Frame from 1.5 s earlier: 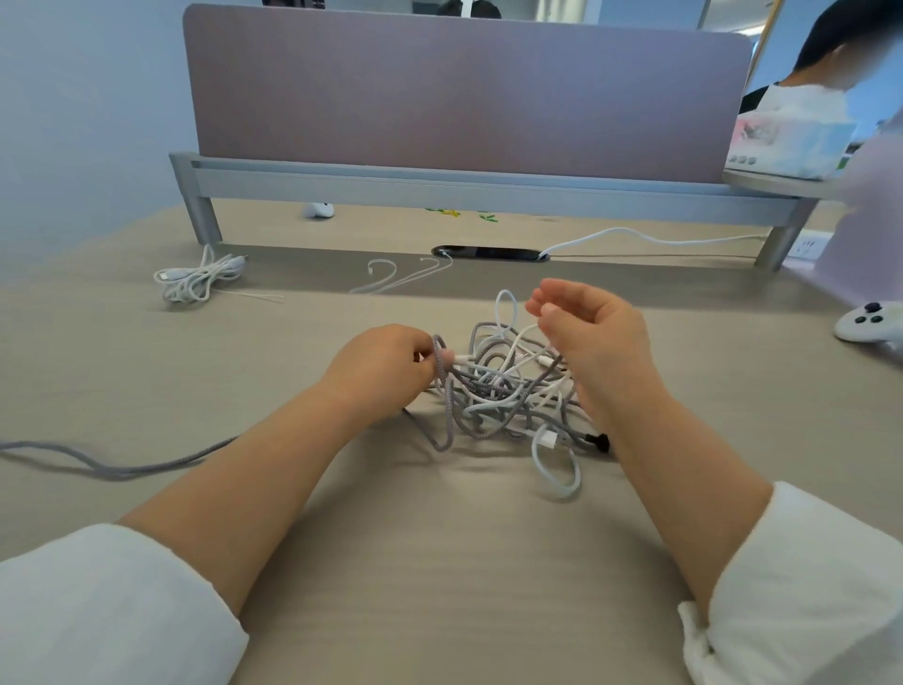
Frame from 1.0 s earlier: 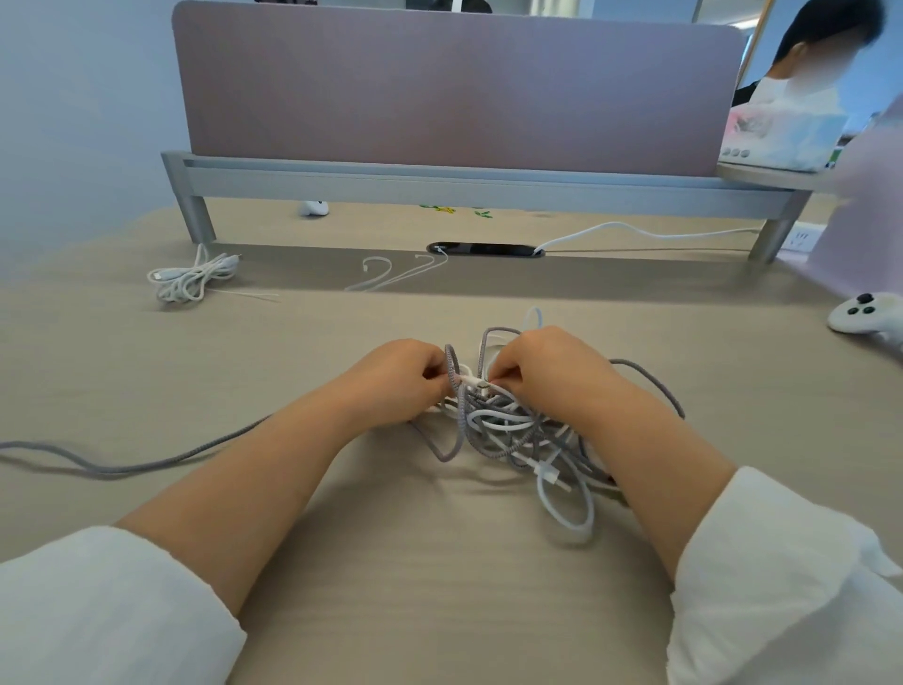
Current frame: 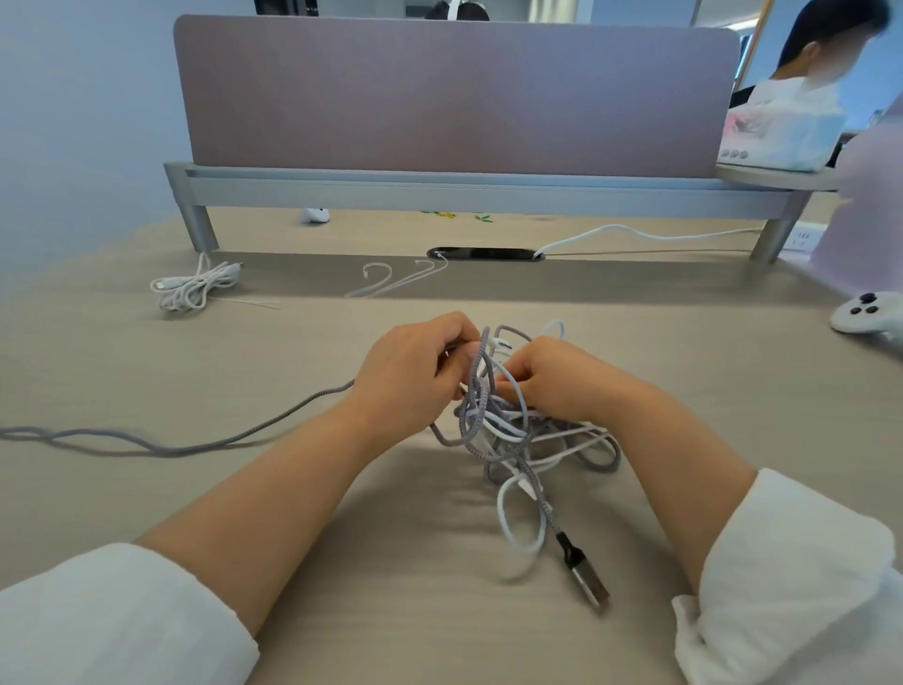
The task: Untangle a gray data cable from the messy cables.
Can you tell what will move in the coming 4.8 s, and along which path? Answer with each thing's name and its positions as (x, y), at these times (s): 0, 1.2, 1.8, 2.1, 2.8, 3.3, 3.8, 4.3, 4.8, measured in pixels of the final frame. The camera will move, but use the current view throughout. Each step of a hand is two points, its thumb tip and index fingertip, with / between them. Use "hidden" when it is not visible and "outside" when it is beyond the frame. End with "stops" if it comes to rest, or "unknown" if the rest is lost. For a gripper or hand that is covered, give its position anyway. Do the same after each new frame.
tangled bundle of gray and white cables: (499, 407) (499, 338) (498, 345) (470, 337) (485, 356) (476, 351) (479, 354) (496, 330) (480, 362)
left hand: (471, 341)/(477, 354) (457, 340)/(461, 350) (473, 351)/(469, 351) (429, 302)/(426, 326) (465, 334)/(461, 348) (449, 334)/(461, 330) (454, 333)/(458, 333) (442, 314)/(441, 322) (457, 363)/(468, 378)
right hand: (489, 384)/(520, 404) (553, 306)/(550, 334) (550, 331)/(530, 326) (512, 343)/(505, 334) (506, 334)/(506, 322) (467, 314)/(492, 291) (487, 355)/(476, 330) (512, 325)/(532, 314) (525, 335)/(493, 291)

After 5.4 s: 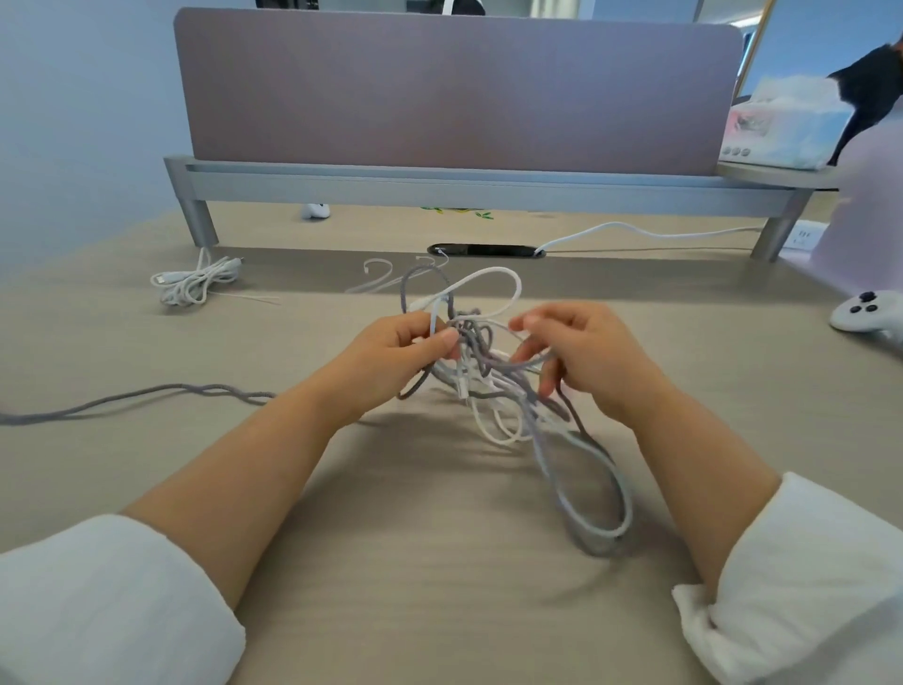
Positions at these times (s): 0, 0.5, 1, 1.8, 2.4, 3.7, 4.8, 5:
tangled bundle of gray and white cables: (483, 360) (492, 365) (486, 363) (491, 362) (500, 377) (483, 364) (495, 363) (493, 367)
left hand: (456, 334)/(459, 360) (466, 354)/(478, 361) (458, 332)/(453, 349) (471, 349)/(454, 344) (473, 354)/(477, 355) (450, 343)/(449, 346) (469, 355)/(459, 343) (461, 364)/(453, 354)
right hand: (526, 321)/(510, 330) (493, 332)/(478, 337) (495, 349)/(491, 345) (505, 339)/(486, 319) (525, 360)/(490, 360) (505, 334)/(492, 339) (515, 318)/(511, 333) (512, 326)/(510, 338)

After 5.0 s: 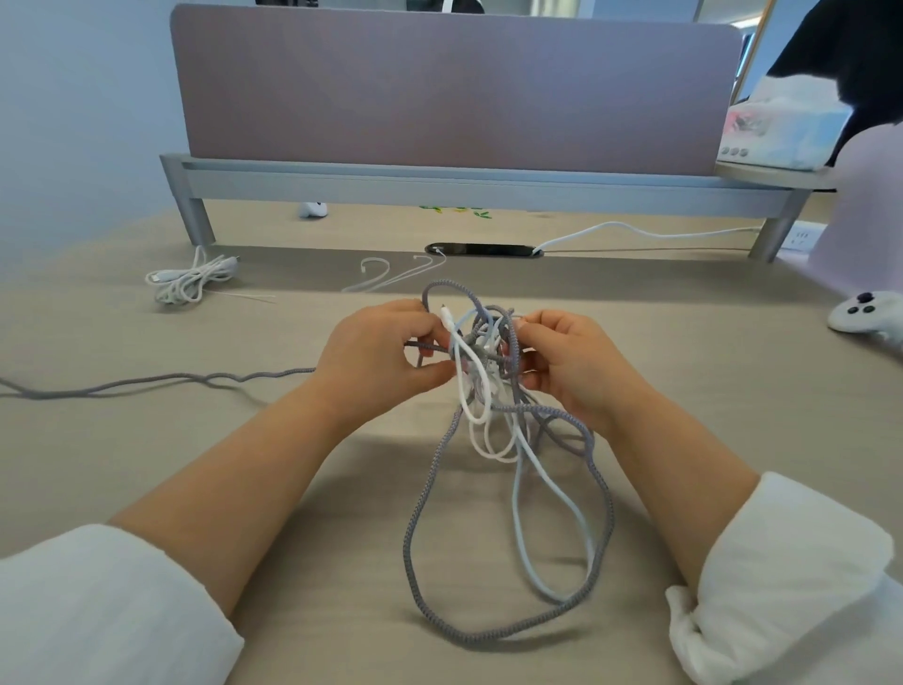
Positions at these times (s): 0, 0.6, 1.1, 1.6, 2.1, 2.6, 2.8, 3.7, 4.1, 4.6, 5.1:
tangled bundle of gray and white cables: (488, 367) (478, 356) (472, 366) (472, 370) (471, 366) (464, 376) (473, 389) (460, 369) (475, 375) (478, 337) (460, 384)
left hand: (456, 364)/(448, 354) (449, 324)/(442, 347) (451, 351)/(451, 336) (462, 369)/(456, 344) (463, 343)/(441, 330) (469, 357)/(467, 345) (488, 379)/(476, 369) (464, 352)/(459, 335) (483, 377)/(452, 352) (422, 315)/(426, 316) (473, 399)/(423, 380)
right hand: (508, 326)/(506, 338) (505, 327)/(498, 327) (515, 372)/(477, 339) (502, 360)/(484, 362) (496, 361)/(477, 352) (481, 353)/(474, 347) (483, 324)/(485, 361) (500, 319)/(490, 325) (488, 324)/(482, 343) (552, 293)/(539, 298) (476, 351)/(475, 375)

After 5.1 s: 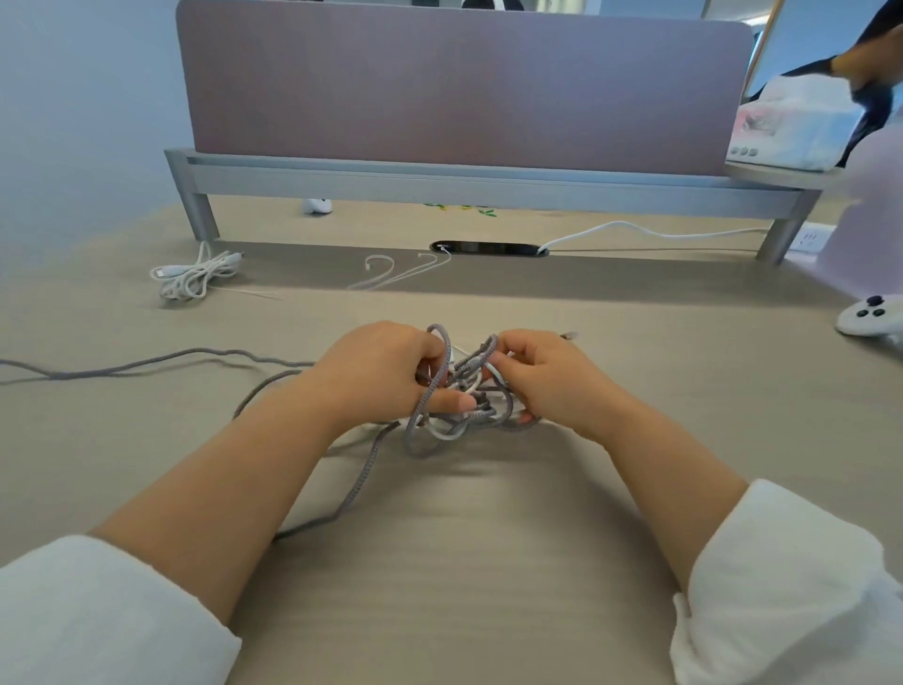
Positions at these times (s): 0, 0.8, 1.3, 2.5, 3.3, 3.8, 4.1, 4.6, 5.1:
tangled bundle of gray and white cables: (466, 384) (473, 339) (458, 368) (460, 329) (466, 335) (468, 317) (473, 342) (469, 343) (453, 346)
left hand: (479, 399)/(429, 379) (433, 344)/(446, 333) (452, 357)/(443, 356) (407, 277)/(391, 324) (454, 335)/(428, 308) (427, 304)/(413, 314) (462, 367)/(457, 341) (444, 343)/(441, 346) (428, 297)/(430, 314)
right hand: (482, 351)/(481, 375) (522, 314)/(517, 331) (491, 339)/(486, 360) (549, 329)/(542, 340) (497, 341)/(508, 337) (532, 322)/(530, 308) (520, 343)/(514, 323) (520, 326)/(522, 315) (506, 357)/(482, 340)

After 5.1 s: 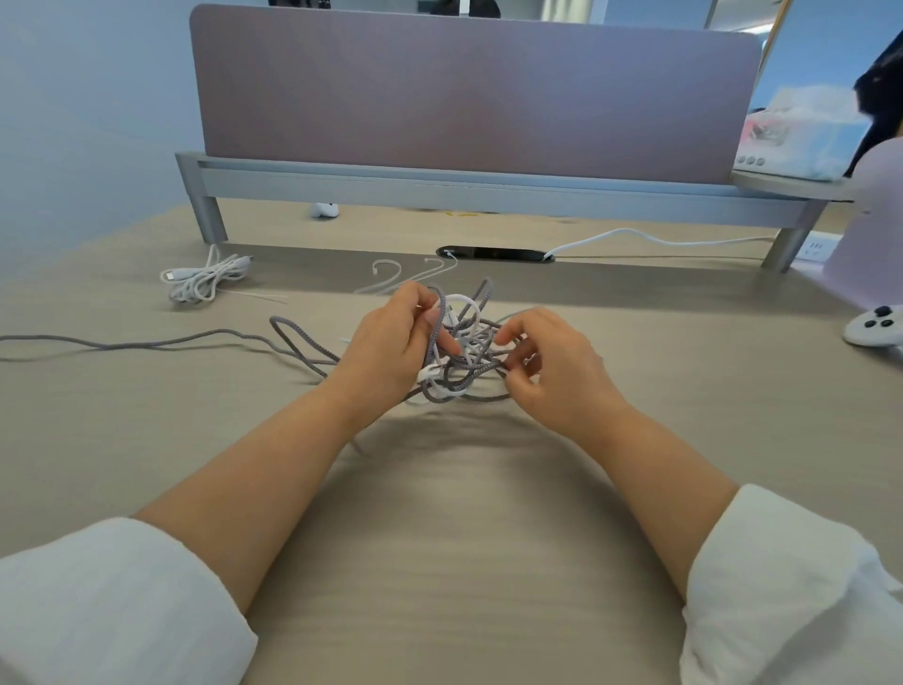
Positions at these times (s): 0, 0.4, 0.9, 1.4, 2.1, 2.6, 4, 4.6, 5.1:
tangled bundle of gray and white cables: (463, 353) (478, 362) (473, 361) (472, 360) (456, 322) (464, 332) (497, 371) (478, 379) (477, 369)
left hand: (439, 304)/(440, 321) (444, 306)/(456, 330) (462, 362)/(462, 363) (462, 374)/(461, 356) (412, 316)/(423, 304) (466, 327)/(431, 278) (473, 347)/(469, 341) (456, 373)/(436, 373) (470, 364)/(466, 347)
right hand: (515, 364)/(491, 347) (498, 372)/(504, 397) (495, 363)/(479, 365) (498, 356)/(486, 364) (551, 317)/(548, 325) (549, 337)/(543, 338) (521, 361)/(485, 344) (505, 379)/(513, 353) (541, 369)/(527, 312)

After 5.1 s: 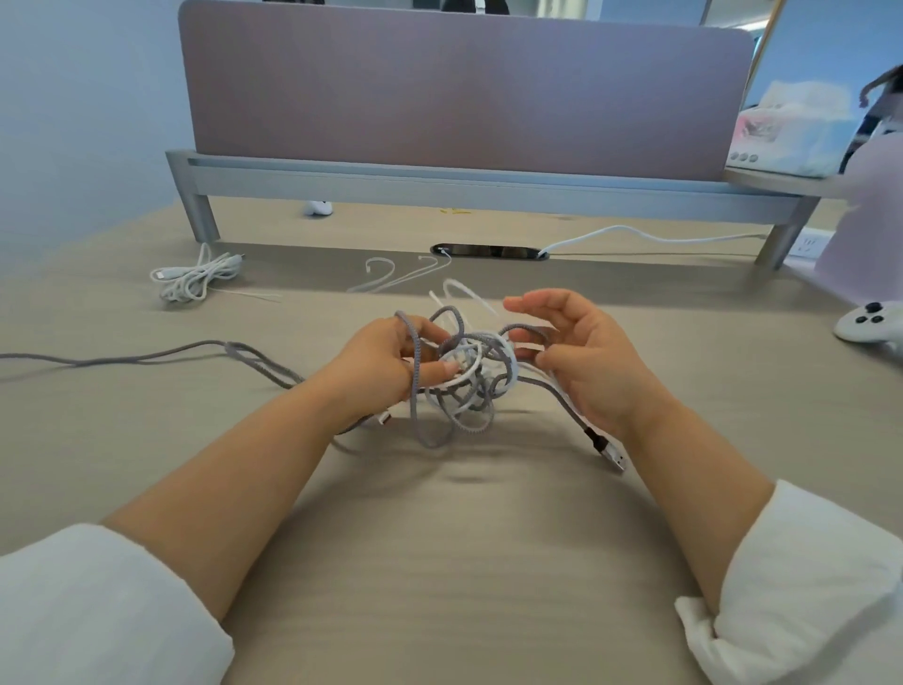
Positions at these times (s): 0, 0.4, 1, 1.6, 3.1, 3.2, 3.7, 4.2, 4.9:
tangled bundle of gray and white cables: (468, 367) (430, 332) (439, 340) (446, 338) (445, 353) (445, 353) (457, 363) (451, 361) (442, 349)
left hand: (461, 362)/(458, 345) (415, 312)/(429, 314) (416, 313)/(416, 303) (441, 333)/(448, 321) (449, 341)/(452, 334) (451, 339)/(457, 331) (466, 368)/(494, 356) (438, 363)/(452, 348) (426, 339)/(439, 337)
right hand: (533, 367)/(518, 309) (505, 327)/(523, 333) (470, 351)/(494, 354) (490, 323)/(481, 346) (499, 331)/(472, 300) (497, 332)/(473, 311) (483, 359)/(493, 347) (578, 302)/(570, 291) (524, 315)/(528, 332)

